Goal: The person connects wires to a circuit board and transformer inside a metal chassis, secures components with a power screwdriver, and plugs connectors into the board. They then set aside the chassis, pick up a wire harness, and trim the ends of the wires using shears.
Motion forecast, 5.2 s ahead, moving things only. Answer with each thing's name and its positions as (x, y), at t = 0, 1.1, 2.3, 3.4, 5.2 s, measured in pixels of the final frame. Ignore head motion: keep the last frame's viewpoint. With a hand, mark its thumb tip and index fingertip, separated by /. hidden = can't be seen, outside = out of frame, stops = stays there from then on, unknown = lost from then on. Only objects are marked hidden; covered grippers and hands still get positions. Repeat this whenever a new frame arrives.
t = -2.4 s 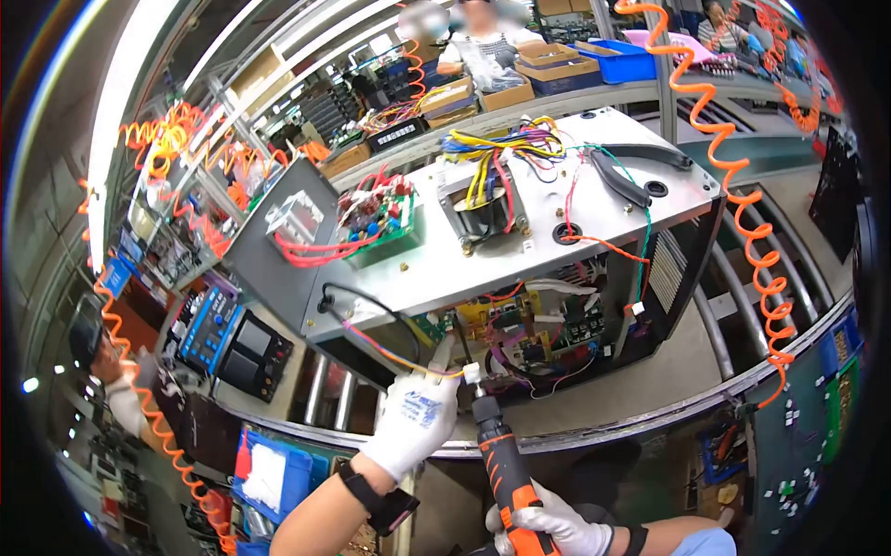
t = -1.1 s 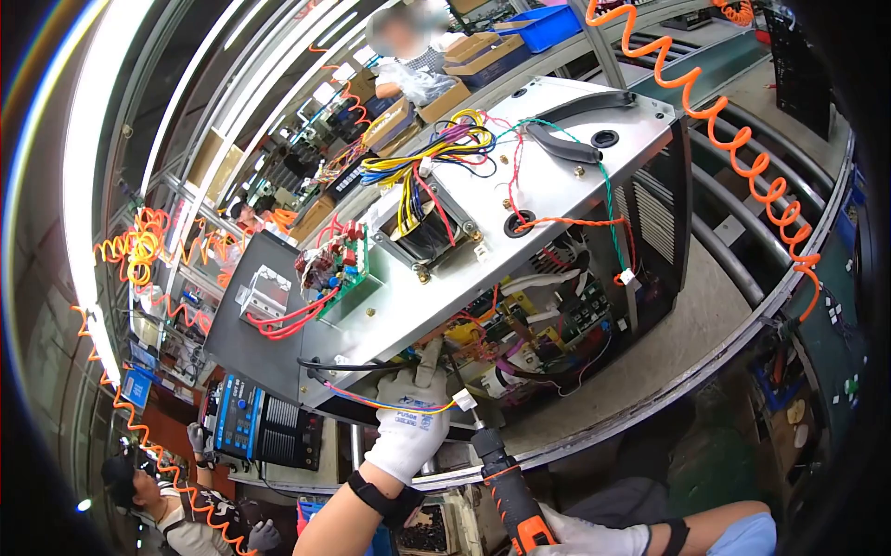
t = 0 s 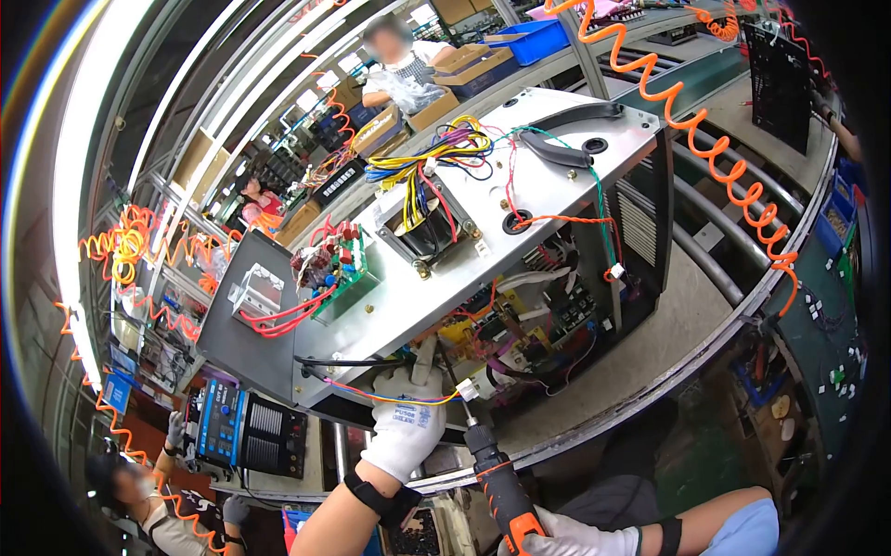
black cable with white connector: (359, 363) (371, 354) (401, 371) stops
thin multicolored wire with white connector: (390, 399) (387, 400) (335, 309) (340, 300) hidden
left hand: (430, 396)/(431, 374) (392, 423)/(385, 396) (344, 376)/(355, 329) (350, 377)/(357, 333) unknown
right hand: (529, 544)/(510, 532) (496, 554)/(498, 513) (494, 552)/(500, 511) (493, 548)/(500, 506) unknown

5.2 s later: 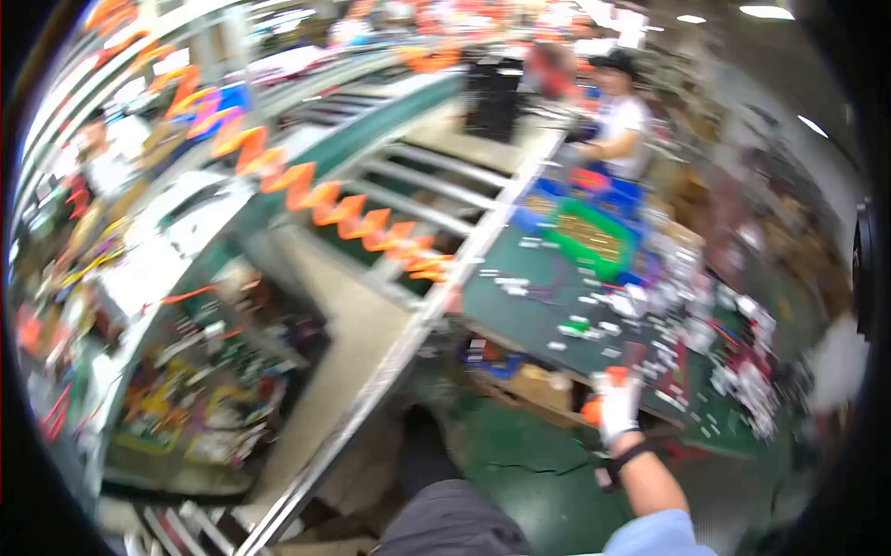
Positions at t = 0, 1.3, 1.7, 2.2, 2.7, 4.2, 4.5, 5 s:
thin pale wire with small white plug: (286, 402) (286, 402) (286, 402) (286, 402) (302, 416) (282, 375) stops

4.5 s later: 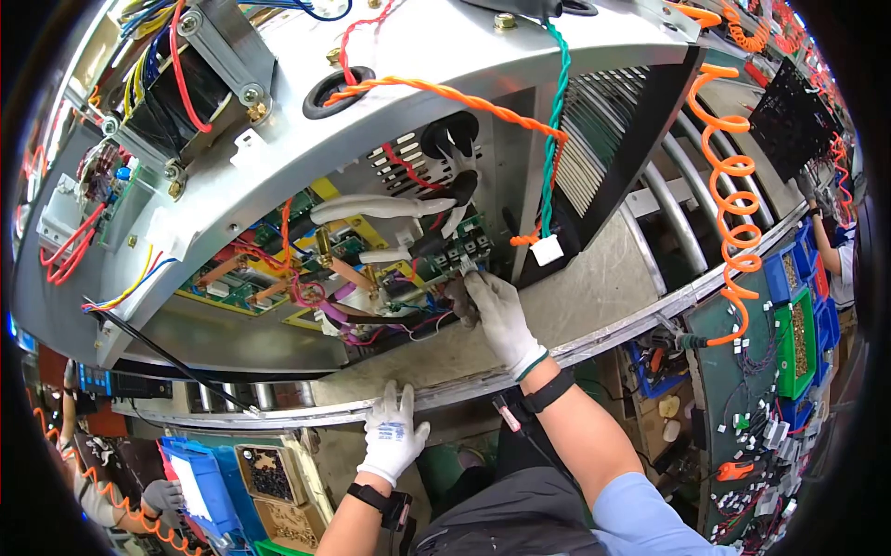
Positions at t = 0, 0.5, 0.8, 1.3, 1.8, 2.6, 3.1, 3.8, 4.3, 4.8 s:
yellow and blue wire harness: (164, 17) (164, 17) (164, 17) (164, 17) (164, 17) hidden hidden hidden hidden outside
left hand: (425, 426)/(407, 387) (425, 429)/(406, 388) (425, 430)/(407, 388) (423, 437)/(406, 392) (301, 441)/(252, 354) unknown
right hand: (468, 275)/(458, 295) (470, 273)/(456, 293) (469, 268)/(452, 287) (478, 264)/(472, 267) (556, 146)/(599, 44) outside outside unknown

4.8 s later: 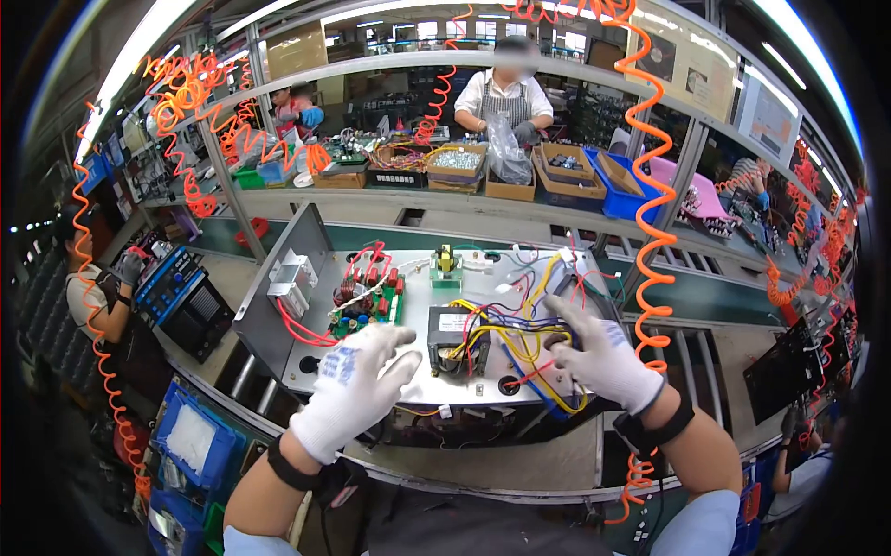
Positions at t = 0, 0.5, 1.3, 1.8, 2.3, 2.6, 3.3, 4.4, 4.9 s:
yellow and blue wire harness: (536, 334) (593, 272) (502, 272) stops
black cable with white connector: (366, 400) (366, 400) (366, 400) (366, 400) (366, 400) (366, 400) (366, 400) (364, 312) (383, 292)
red and black transformer lead: (468, 357) (387, 345) (340, 424) (343, 377) (356, 416) (400, 326) (385, 318) hidden hidden
left hand: (418, 363)/(412, 333) (416, 338)/(417, 329) (343, 409)/(373, 399) (320, 403)/(348, 388) (336, 426)/(342, 409) (315, 367)/(325, 356) (302, 373)/(307, 356) (349, 288)/(349, 276) (371, 297)/(377, 284)
right hand: (558, 353)/(551, 294) (650, 275)/(638, 263) (378, 419)/(325, 369) (337, 349)/(344, 344) (379, 430)/(378, 418) (379, 313)/(393, 308) (377, 320)/(393, 314) (345, 354)/(365, 258) (395, 282)/(383, 273)

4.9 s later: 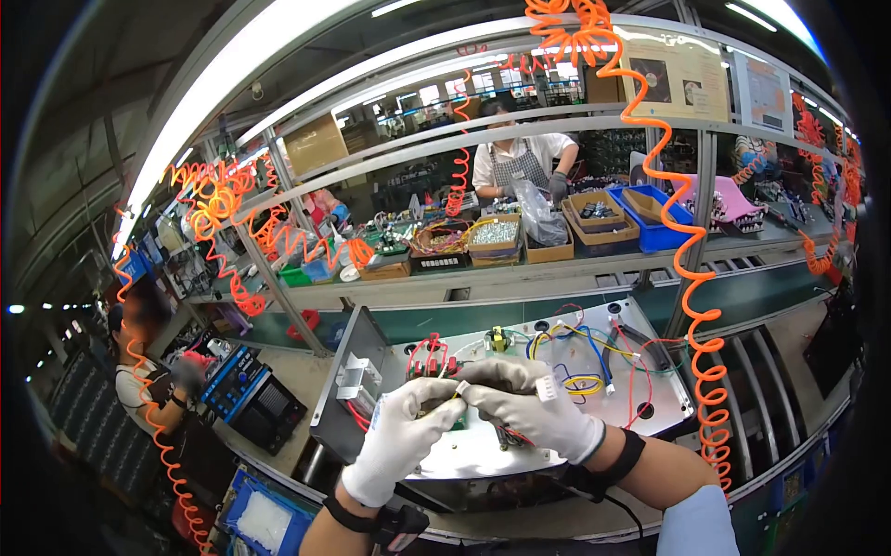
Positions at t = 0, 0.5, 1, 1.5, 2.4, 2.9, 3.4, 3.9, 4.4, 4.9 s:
black cable with white connector: (462, 389) (476, 433) (475, 433) (499, 440) hidden hidden hidden hidden (372, 394) (372, 394)
left hand: (456, 400)/(457, 386) (451, 371)/(436, 381) (458, 390)/(443, 394) (458, 398)/(446, 392) (461, 365)/(443, 365) (445, 376)/(434, 381) (458, 381)/(441, 383) (456, 383)/(442, 381) (324, 419)/(293, 396) (490, 436)/(481, 436)
right hand: (476, 386)/(463, 378) (543, 449)/(524, 438) (541, 455)/(524, 440) (568, 446)/(568, 434) (624, 401)/(619, 398) (625, 405)/(622, 399) (629, 402)/(623, 398) (632, 397)/(627, 395) (680, 410)/(689, 386) (676, 421)/(692, 387)

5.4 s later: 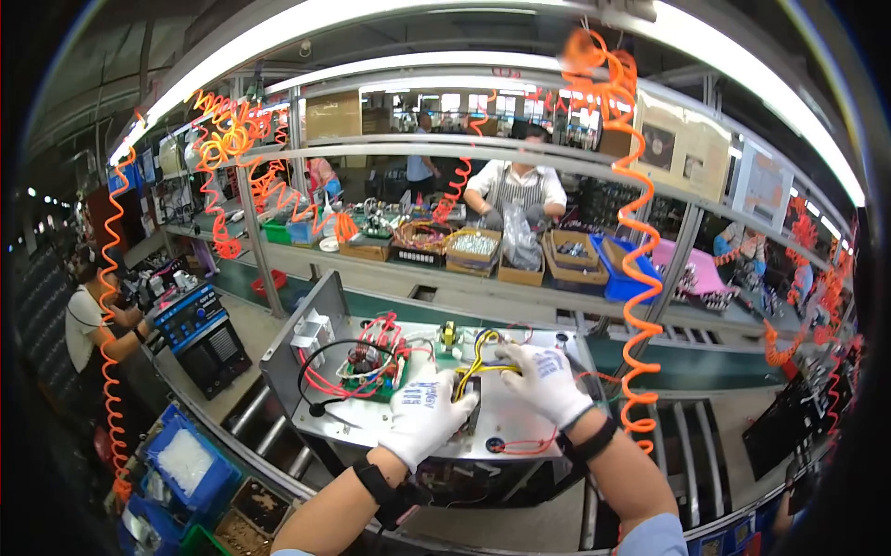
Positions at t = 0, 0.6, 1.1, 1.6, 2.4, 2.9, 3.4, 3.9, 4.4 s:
yellow and blue wire harness: (490, 356) (456, 394) (530, 470) (567, 379) (576, 362) (556, 369) (541, 381) (551, 379) (564, 395)
left hand: (467, 399)/(451, 381) (471, 376)/(467, 365) (459, 437)/(470, 412) (510, 438)/(529, 421) (520, 469)/(528, 448) (500, 464)/(505, 428) (479, 479)/(481, 472) (483, 462)/(500, 455) (482, 457)/(497, 449)
right hand: (509, 381)/(502, 355) (561, 424)/(573, 376) (567, 540)/(570, 537) (569, 442)/(561, 441) (569, 430)/(563, 428) (521, 434)/(514, 429) (504, 444)/(503, 438) stops

